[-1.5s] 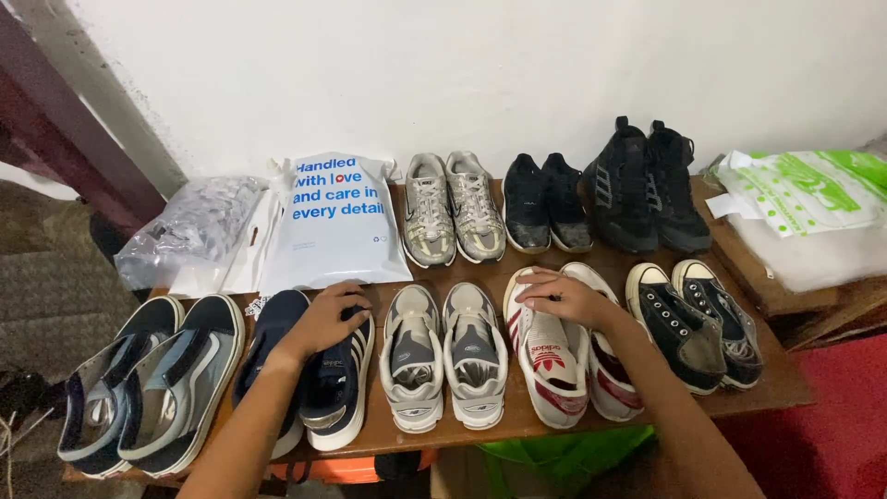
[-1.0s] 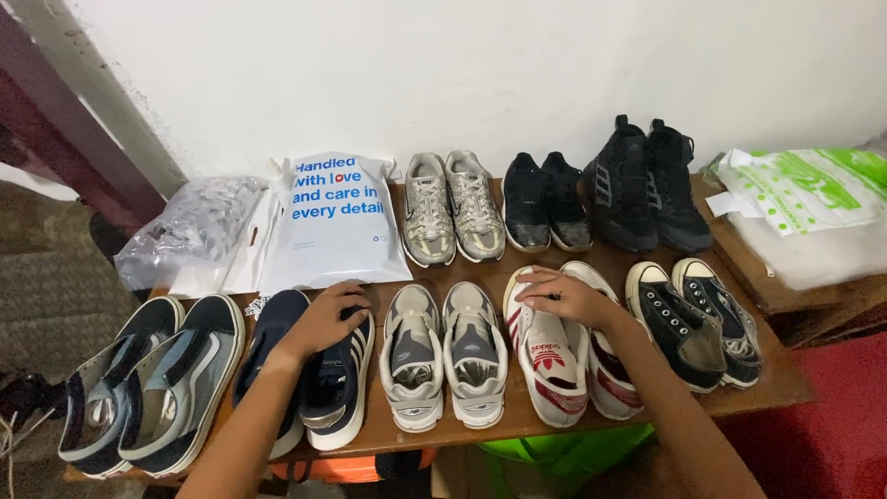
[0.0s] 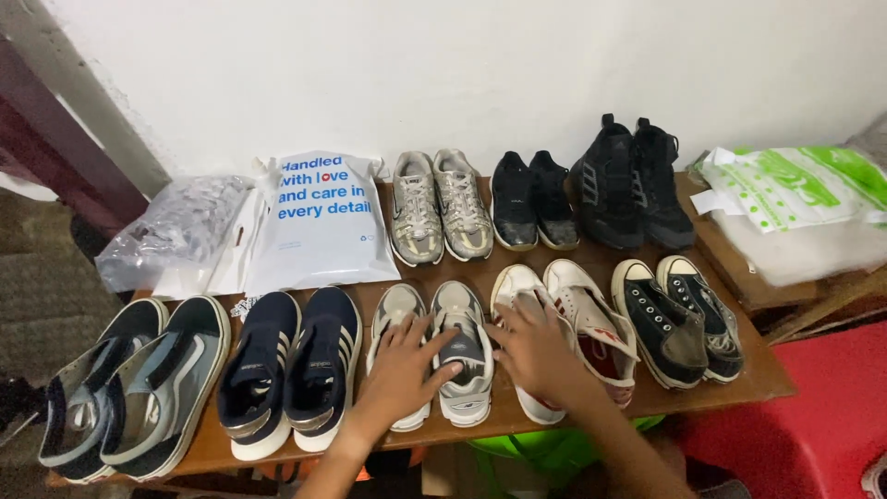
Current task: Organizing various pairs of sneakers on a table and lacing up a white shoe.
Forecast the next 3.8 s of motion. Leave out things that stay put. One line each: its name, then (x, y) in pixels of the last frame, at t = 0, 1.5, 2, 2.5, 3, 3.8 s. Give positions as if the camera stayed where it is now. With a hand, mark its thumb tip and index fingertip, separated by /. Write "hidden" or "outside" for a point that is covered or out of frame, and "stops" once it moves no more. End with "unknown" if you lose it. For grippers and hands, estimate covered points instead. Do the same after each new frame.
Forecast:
pair of silver running sneakers: (441, 208) (441, 208) (429, 213) (434, 210) (433, 166) (429, 155)
left hand: (459, 366)/(457, 329) (369, 362)/(371, 336) unknown
right hand: (497, 355)/(485, 325) (456, 207)/(458, 184) (418, 166)/(435, 174) (420, 164)/(434, 170) (426, 127)/(434, 143) (422, 120)/(433, 131)

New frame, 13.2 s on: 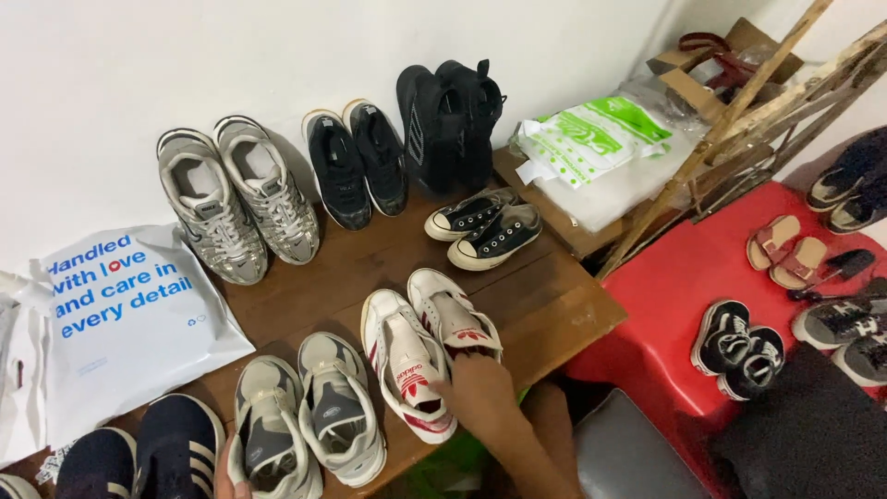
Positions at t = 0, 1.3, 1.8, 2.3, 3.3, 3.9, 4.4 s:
pair of white and red Adidas sneakers: (430, 349) (538, 320) (536, 309) stops
white and grey unlaced sneaker: (272, 430) (272, 430) (272, 430) (272, 430) (331, 404) stops
white and grey unlaced sneaker: (338, 408) (338, 408) (338, 408) (338, 408) (388, 377) stops
right hand: (430, 384)/(459, 383) (567, 297)/(564, 290) (574, 292)/(557, 279) (390, 402)/(391, 358) (407, 366)/(399, 343) (385, 359)/(372, 339) (369, 363)/(330, 387)

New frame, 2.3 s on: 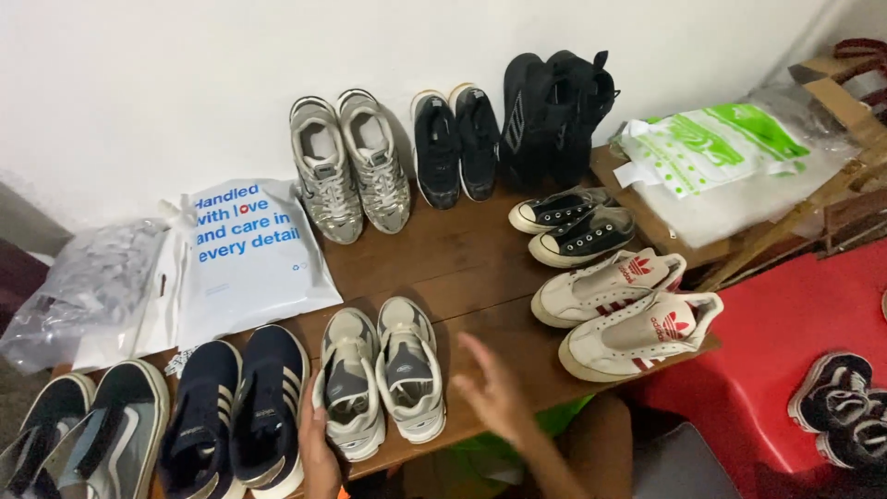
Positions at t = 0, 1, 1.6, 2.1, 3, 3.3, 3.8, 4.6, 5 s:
white and grey unlaced sneaker: (349, 383) (401, 366) (401, 367) (400, 367) (467, 329) (463, 345) (465, 348) (458, 347) (460, 325)
white and grey unlaced sneaker: (409, 369) (456, 353) (452, 355) (457, 357) (416, 344) (410, 352) stops
left hand: (319, 401)/(318, 368) (379, 389)/(370, 349) (377, 359)/(377, 332) (361, 384)/(365, 351) (334, 392)/(330, 357) (339, 393)/(337, 356) (369, 350)/(355, 322) (440, 404)/(379, 356) (428, 403)/(379, 357)
right hand: (461, 372)/(465, 334) (479, 344)/(473, 322) (461, 332)/(450, 312) (443, 334)/(407, 348) (431, 316)/(451, 320) (429, 332)/(445, 335) (492, 317)/(490, 293) (449, 399)/(485, 336) (439, 376)/(483, 323)

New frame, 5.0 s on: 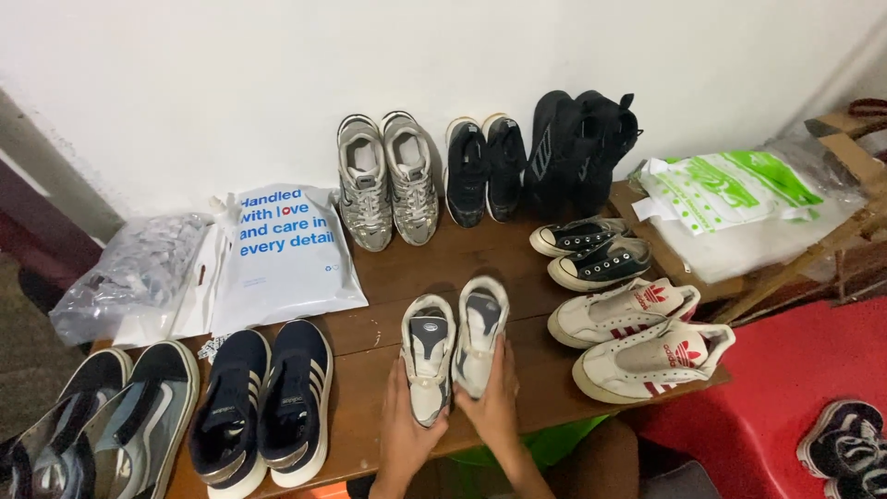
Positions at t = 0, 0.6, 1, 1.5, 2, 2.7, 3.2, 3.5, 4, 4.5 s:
white and grey unlaced sneaker: (480, 335) (480, 266) (476, 262) (470, 262) stops
white and grey unlaced sneaker: (428, 358) (430, 360) (434, 363) (439, 368) (440, 369) (439, 379) (437, 384) (432, 384) (434, 387) (441, 384)
left hand: (443, 409)/(400, 360) (439, 413)/(400, 363) (438, 418)/(402, 362) (438, 426)/(409, 364) (438, 424)/(410, 363) (466, 426)/(413, 384) (451, 359)/(441, 320) (458, 357)/(439, 347) (454, 363)/(438, 351) (446, 395)/(445, 392)
right hand: (455, 384)/(500, 335) (466, 295)/(498, 267) (479, 266)/(521, 233) (471, 267)/(514, 236) (464, 268)/(514, 239) (454, 312)/(434, 318) (452, 332)/(439, 325) (463, 329)/(449, 324) (450, 322)/(439, 328) (463, 332)/(450, 329)

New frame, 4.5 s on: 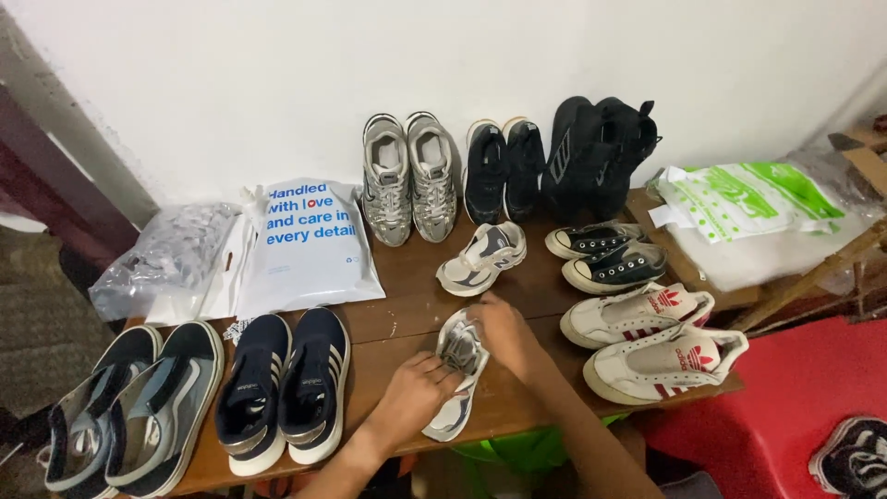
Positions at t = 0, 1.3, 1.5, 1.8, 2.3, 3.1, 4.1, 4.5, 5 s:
white shoelace: (462, 347) (531, 298) (535, 320) stops
left hand: (459, 384)/(459, 380) (471, 388)/(448, 381) (472, 387)/(451, 378) (474, 385)/(452, 377) (483, 367)/(469, 357) (483, 372)/(462, 361) (473, 339)/(467, 323) (475, 329)/(473, 331) (447, 328)/(440, 312)
right hand: (477, 326)/(465, 323) (547, 278)/(550, 277) (544, 308)/(541, 304) (482, 320)/(478, 316) (469, 337)/(477, 341) (458, 338)/(475, 341) (475, 309)/(463, 304) (482, 325)/(469, 316) (474, 320)/(468, 306)

